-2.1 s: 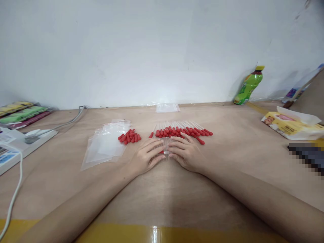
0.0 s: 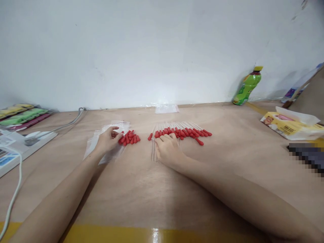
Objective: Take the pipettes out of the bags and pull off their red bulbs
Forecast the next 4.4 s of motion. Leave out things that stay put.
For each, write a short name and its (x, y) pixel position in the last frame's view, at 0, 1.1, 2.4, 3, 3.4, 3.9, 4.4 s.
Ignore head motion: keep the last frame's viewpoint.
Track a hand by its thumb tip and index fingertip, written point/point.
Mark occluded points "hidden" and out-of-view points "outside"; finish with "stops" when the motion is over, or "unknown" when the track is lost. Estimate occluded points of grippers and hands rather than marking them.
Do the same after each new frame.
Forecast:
red rubber bulb: (150, 136) (147, 141) (162, 158) (160, 161) (131, 134) (122, 132) hidden
clear glass pipette tube: (153, 129) (154, 133) (169, 158) (169, 161) (173, 149) (155, 142) hidden
left hand: (122, 133)/(119, 128) (144, 144)/(143, 143) (163, 159)/(166, 157) (161, 163)/(164, 161) (130, 138)/(133, 132) (121, 132)/(118, 131) (134, 136)/(133, 136)
right hand: (158, 146)/(157, 145) (176, 154)/(173, 140) (171, 160)/(168, 162) (175, 164)/(170, 162) (179, 151)/(175, 147) (157, 146)/(157, 146) (140, 161)/(152, 154)

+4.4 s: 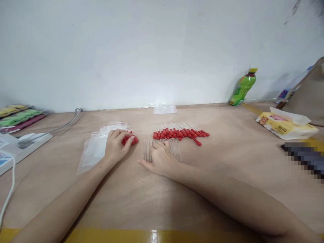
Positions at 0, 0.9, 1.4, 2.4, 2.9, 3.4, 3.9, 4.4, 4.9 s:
red rubber bulb: (155, 136) (152, 130) (155, 149) (159, 156) (157, 159) (120, 130) hidden hidden hidden
clear glass pipette tube: (156, 128) (158, 124) (167, 147) (167, 157) (167, 159) (162, 141) (150, 147) hidden hidden
left hand: (133, 137)/(132, 137) (151, 132)/(150, 134) (149, 150)/(151, 147) (161, 157)/(164, 155) (158, 160)/(159, 158) (121, 132)/(120, 128) (141, 145)/(144, 142) (147, 140)/(147, 138) (153, 130)/(150, 136)
right hand: (139, 162)/(150, 155) (174, 151)/(172, 149) (168, 157)/(164, 144) (166, 156)/(169, 161) (171, 160)/(171, 161) (166, 147)/(162, 146) (141, 157)/(148, 152) (173, 158)/(174, 149) (177, 162)/(174, 150)

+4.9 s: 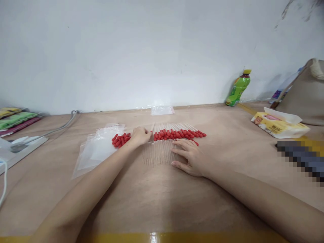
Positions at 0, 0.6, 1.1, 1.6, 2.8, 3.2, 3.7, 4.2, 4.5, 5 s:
red rubber bulb: (151, 133) (154, 153) (156, 157) (159, 159) (118, 133) hidden hidden hidden hidden hidden
clear glass pipette tube: (153, 127) (168, 157) (166, 157) (166, 159) (169, 141) (156, 149) hidden hidden hidden hidden
red rubber bulb: hidden hidden hidden hidden hidden hidden hidden (155, 137) (155, 135) (145, 131)
clear glass pipette tube: hidden hidden hidden hidden hidden hidden hidden hidden (157, 128) (151, 122)
left hand: (150, 131)/(148, 137) (150, 156)/(152, 154) (158, 160)/(161, 151) (160, 160)/(162, 157) (118, 135)/(116, 131) (133, 140)/(133, 139) (152, 173)/(152, 142) (153, 145)/(152, 136) (159, 137)/(155, 136) (143, 135)/(143, 135)
right hand: (174, 163)/(171, 152) (171, 160)/(169, 143) (167, 159)/(163, 155) (167, 160)/(164, 160) (176, 146)/(171, 144) (158, 150)/(159, 155) (148, 166)/(154, 156) (181, 151)/(181, 151) (181, 151)/(181, 151) (181, 151)/(178, 145)

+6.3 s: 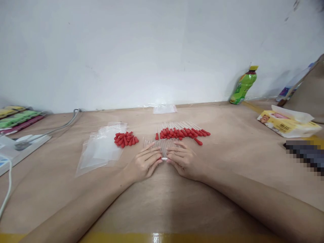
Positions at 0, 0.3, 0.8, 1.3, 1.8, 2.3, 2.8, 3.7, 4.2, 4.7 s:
red rubber bulb: (160, 159) (159, 159) (138, 139) (120, 133) hidden hidden hidden hidden hidden hidden
clear glass pipette tube: (168, 159) (168, 160) (171, 152) (167, 143) (157, 149) hidden hidden hidden hidden hidden
red rubber bulb: (157, 136) (157, 136) (157, 136) (157, 136) (157, 136) (157, 136) (157, 136) (155, 154) (161, 157) (163, 160)
clear glass pipette tube: (157, 128) (157, 128) (157, 128) (157, 128) (157, 128) (157, 128) (157, 128) (168, 152) (169, 157) (170, 160)
left hand: (160, 161)/(164, 158) (158, 162)/(164, 160) (137, 142)/(140, 139) (119, 132)/(118, 130) (152, 152)/(154, 141) (156, 165)/(157, 142) (154, 138)/(152, 137) (153, 156)/(151, 155) (162, 160)/(166, 153) (163, 163)/(168, 158)
right hand: (169, 159)/(167, 161) (170, 162)/(168, 163) (177, 153)/(175, 152) (172, 147)/(167, 144) (159, 154)/(161, 153) (165, 151)/(167, 150) (176, 150)/(177, 147) (174, 159)/(169, 145) (170, 157)/(167, 156) (169, 162)/(166, 162)

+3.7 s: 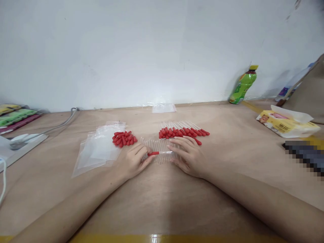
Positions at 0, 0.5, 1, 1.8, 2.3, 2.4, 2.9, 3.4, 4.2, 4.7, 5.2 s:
red rubber bulb: (153, 154) (160, 157) (162, 160) (161, 163) (134, 137) (125, 130) (130, 133) hidden hidden hidden hidden
clear glass pipette tube: (167, 153) (168, 157) (169, 160) (170, 163) (180, 145) (179, 142) (178, 143) hidden hidden hidden hidden
red rubber bulb: hidden hidden hidden hidden hidden hidden (161, 135) (161, 135) (155, 143) (160, 154) (163, 159)
clear glass pipette tube: hidden hidden hidden hidden hidden hidden hidden hidden (168, 137) (171, 156) (169, 159)
left hand: (152, 156)/(150, 155) (161, 161)/(165, 153) (162, 163)/(167, 159) (160, 164)/(164, 162) (135, 141)/(137, 140) (126, 134)/(129, 134) (131, 134)/(131, 137) (161, 137)/(158, 136) (151, 144)/(150, 143) (155, 155)/(156, 152) (163, 162)/(168, 158)
right hand: (173, 159)/(168, 145) (169, 158)/(167, 156) (169, 162)/(165, 162) (172, 165)/(169, 164) (184, 149)/(181, 149) (186, 146)/(182, 143) (182, 147)/(178, 146) (171, 155)/(176, 146) (176, 151)/(176, 134) (173, 158)/(170, 156) (170, 161)/(167, 159)

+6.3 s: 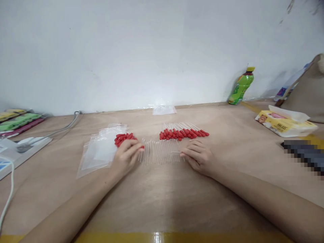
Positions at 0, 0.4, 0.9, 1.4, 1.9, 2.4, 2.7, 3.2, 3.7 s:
red rubber bulb: (142, 147) (122, 136) (119, 136) hidden hidden hidden hidden hidden hidden
clear glass pipette tube: (178, 153) (181, 142) (178, 144) hidden hidden hidden hidden hidden hidden
red rubber bulb: hidden hidden hidden (161, 135) (155, 132) (157, 156) (160, 156) (164, 161) (161, 163)
clear glass pipette tube: hidden hidden hidden hidden (161, 127) (169, 152) (172, 156) (170, 161) (169, 163)
left hand: (141, 149)/(145, 145) (124, 138)/(120, 136) (125, 137)/(123, 137) (160, 137)/(155, 136) (157, 133)/(154, 135) (154, 159)/(155, 156) (159, 161)/(162, 152) (163, 163)/(167, 160) (162, 164)/(165, 162)
right hand: (182, 156)/(179, 154) (187, 146)/(183, 143) (182, 148)/(178, 147) (173, 156)/(176, 150) (179, 149)/(177, 147) (173, 160)/(168, 149) (173, 157)/(168, 156) (170, 162)/(165, 162) (173, 164)/(169, 163)

